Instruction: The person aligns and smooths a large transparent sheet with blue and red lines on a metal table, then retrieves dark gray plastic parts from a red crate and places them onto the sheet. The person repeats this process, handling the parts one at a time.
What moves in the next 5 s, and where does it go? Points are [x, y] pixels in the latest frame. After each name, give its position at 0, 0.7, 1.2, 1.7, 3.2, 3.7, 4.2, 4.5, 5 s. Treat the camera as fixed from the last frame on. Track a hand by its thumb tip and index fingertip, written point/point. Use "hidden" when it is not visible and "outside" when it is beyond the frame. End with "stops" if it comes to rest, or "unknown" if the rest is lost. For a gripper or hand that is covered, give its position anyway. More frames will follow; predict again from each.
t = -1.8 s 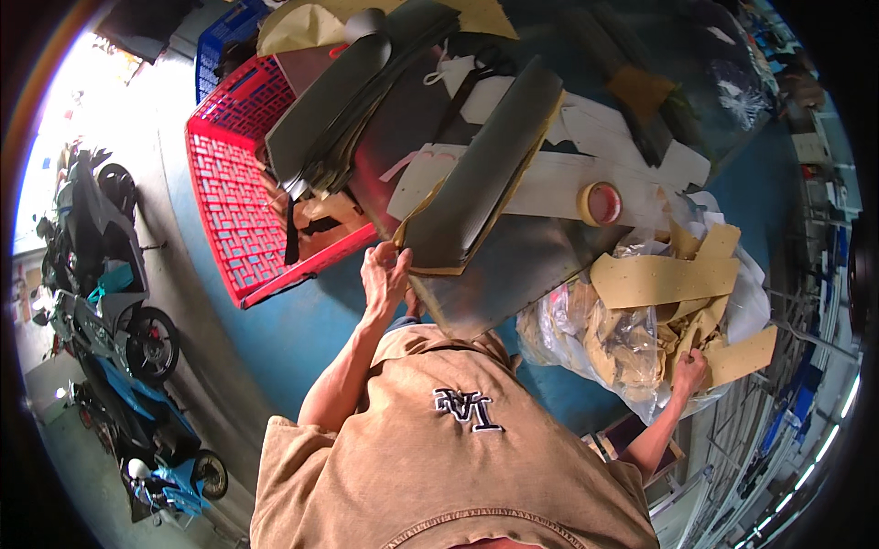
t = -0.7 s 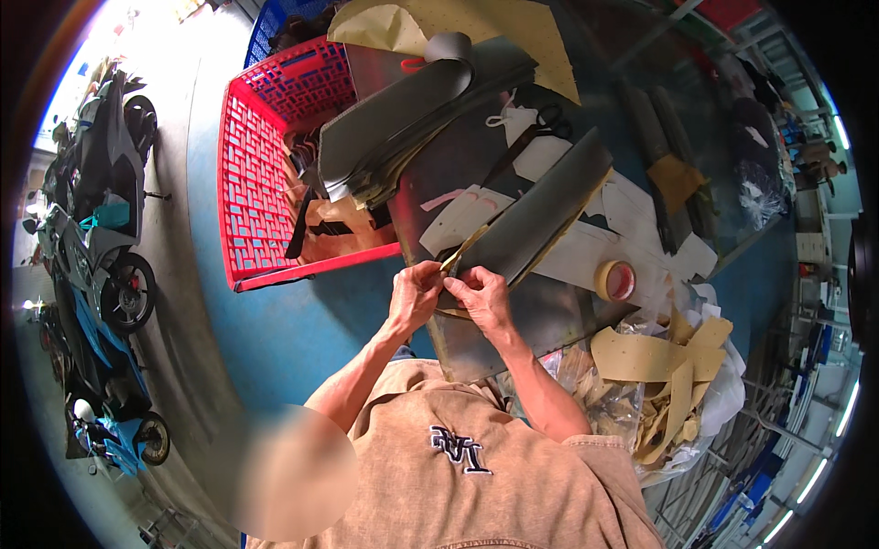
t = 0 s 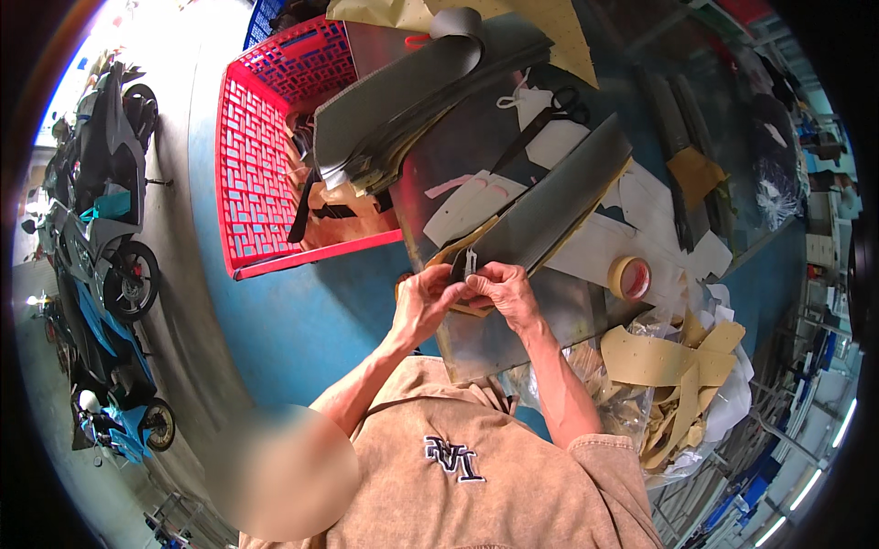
left hand: [459, 285]/[454, 275] [476, 285]/[467, 270] [456, 271]/[457, 273] [477, 298]/[479, 287] [476, 294]/[461, 266] stops
right hand: [470, 275]/[469, 280] [475, 282]/[480, 287] [490, 277]/[492, 276] [481, 278]/[483, 278] [476, 276]/[476, 283] [483, 275]/[488, 267] [476, 279]/[473, 277] [476, 279]/[476, 282] [482, 279]/[479, 281]

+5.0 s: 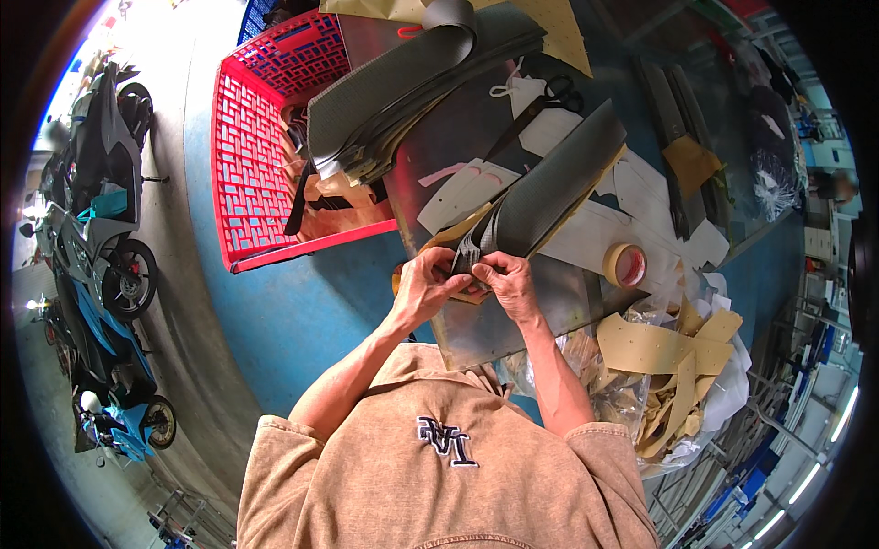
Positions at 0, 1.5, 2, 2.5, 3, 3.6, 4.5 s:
bunch of gray fabric strips: [554, 184] [539, 189] [550, 403] [480, 514] outside outside outside
left hand: [468, 277]/[455, 260] [457, 258]/[459, 245] [457, 424]/[507, 359] [485, 525]/[506, 534] outside outside outside
right hand: [475, 266]/[473, 268] [490, 280]/[496, 248] [602, 385]/[647, 366] [469, 493]/[492, 484] outside outside outside

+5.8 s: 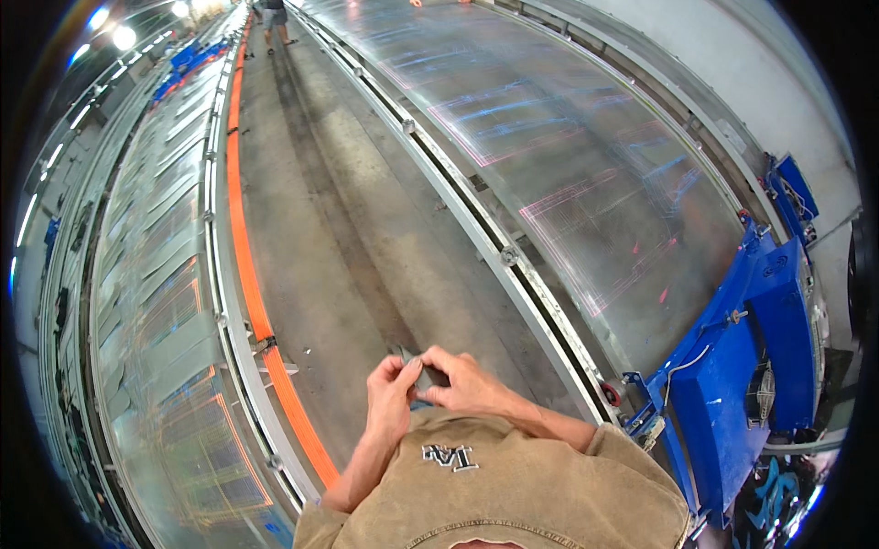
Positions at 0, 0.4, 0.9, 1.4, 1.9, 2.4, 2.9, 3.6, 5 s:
gray fabric strip: hidden hidden [406, 135] [481, 154] [491, 134] [491, 134] [491, 134] [491, 134] hidden
gray fabric strip: hidden hidden hidden hidden hidden hidden [331, 77] [408, 59] [408, 59]
bunch of gray fabric strips: [419, 373] [380, 243] [365, 164] [350, 161] [312, 138] [301, 119] [312, 103] [306, 83] [291, 56]
left hand: [412, 360]/[407, 364] [376, 238]/[370, 238] [356, 147]/[353, 145] [328, 148]/[326, 147] [309, 130]/[309, 132] [297, 113]/[298, 115] [300, 88]/[300, 88] [295, 75]/[296, 76] [281, 53]/[281, 53]
right hand: [424, 394]/[422, 364] [387, 232]/[387, 238] [439, 106]/[434, 113] [543, 119]/[547, 122] [306, 142]/[315, 131] [304, 110]/[304, 113] [341, 70]/[337, 75] [366, 56]/[370, 54] [399, 33]/[405, 35]

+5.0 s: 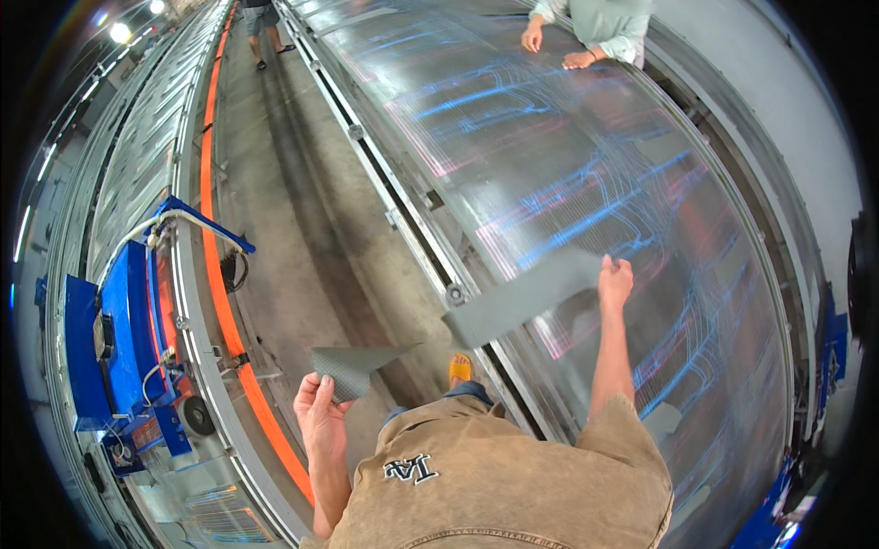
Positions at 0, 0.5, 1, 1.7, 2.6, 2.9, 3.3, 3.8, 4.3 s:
gray fabric strip: hidden hidden hidden [359, 103] [380, 74] stops
bunch of gray fabric strips: [353, 368] [341, 286] [294, 206] [297, 185] [273, 126] [303, 79] [359, 70] stops
left hand: [324, 379]/[324, 378] [328, 274]/[327, 273] [292, 206]/[297, 207] [258, 164]/[254, 172] [258, 108]/[258, 112] [242, 121]/[244, 125] [260, 150]/[262, 155] [287, 185]/[285, 189] [328, 228]/[328, 228]
right hand: [601, 252]/[605, 251] [338, 281]/[339, 270] [305, 203]/[307, 210] [409, 97]/[403, 101] [285, 118]/[283, 105] [320, 65]/[324, 65] [421, 47]/[430, 48] [344, 136]/[351, 136] [320, 339]/[318, 346]

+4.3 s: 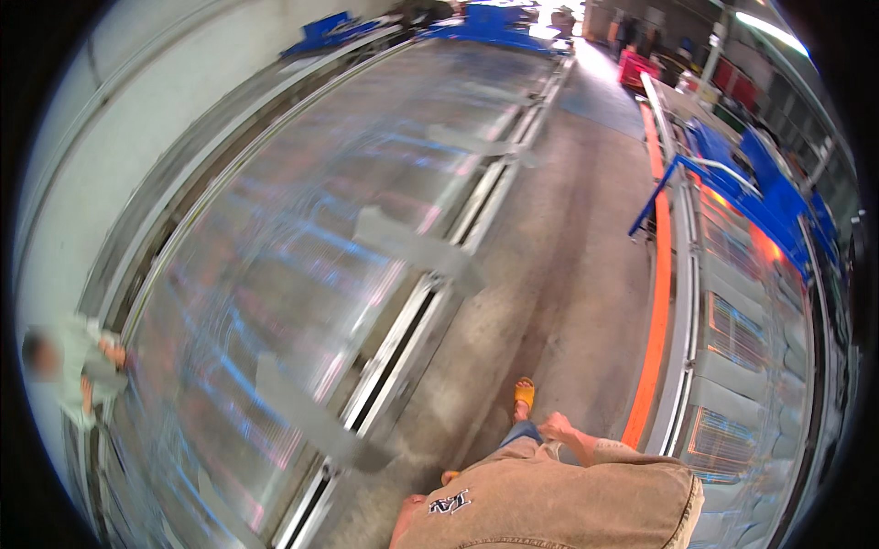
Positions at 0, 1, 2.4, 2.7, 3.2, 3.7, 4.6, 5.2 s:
left hand: [428, 494]/[428, 496] [581, 187]/[574, 191] [607, 95]/[605, 102] unknown
right hand: [536, 430]/[543, 429] [608, 316]/[609, 323] [617, 168]/[619, 174] [612, 111]/[611, 114] [624, 101]/[624, 105] [631, 57]/[627, 60] [660, 34]/[653, 30] [661, 47]/[660, 49]

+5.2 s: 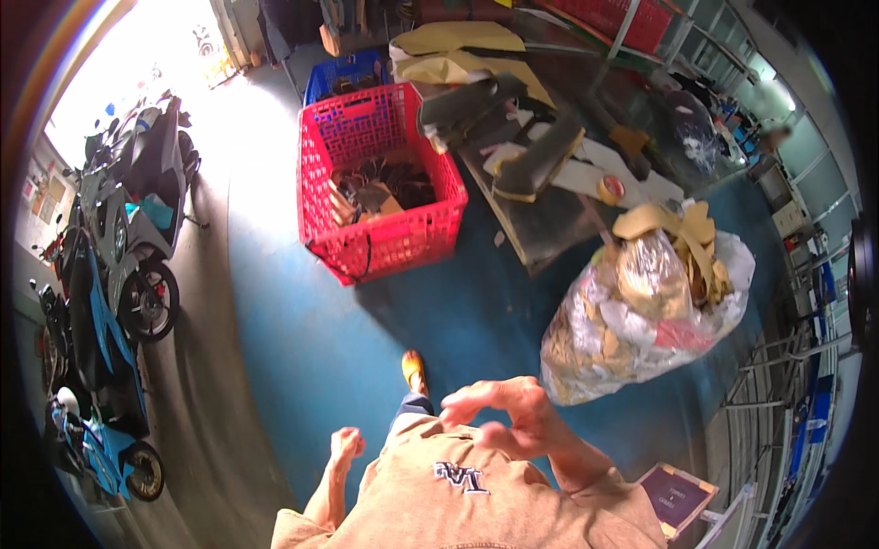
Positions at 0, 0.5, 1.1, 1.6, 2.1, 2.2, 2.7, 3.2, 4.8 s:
left hand: [360, 430]/[363, 436] [403, 169]/[409, 169] [416, 147]/[415, 152] [417, 160]/[413, 165] [424, 153]/[419, 158] [426, 150]/[422, 157] [432, 132]/[433, 140] [428, 142]/[430, 148] [444, 148]/[437, 150]
right hand: [479, 435]/[454, 402] [486, 215]/[488, 210] [488, 153]/[490, 153] [486, 105]/[492, 90] [513, 104]/[517, 111] [518, 104]/[524, 109] [465, 121]/[465, 102] [458, 125]/[456, 123] [471, 119]/[472, 118]

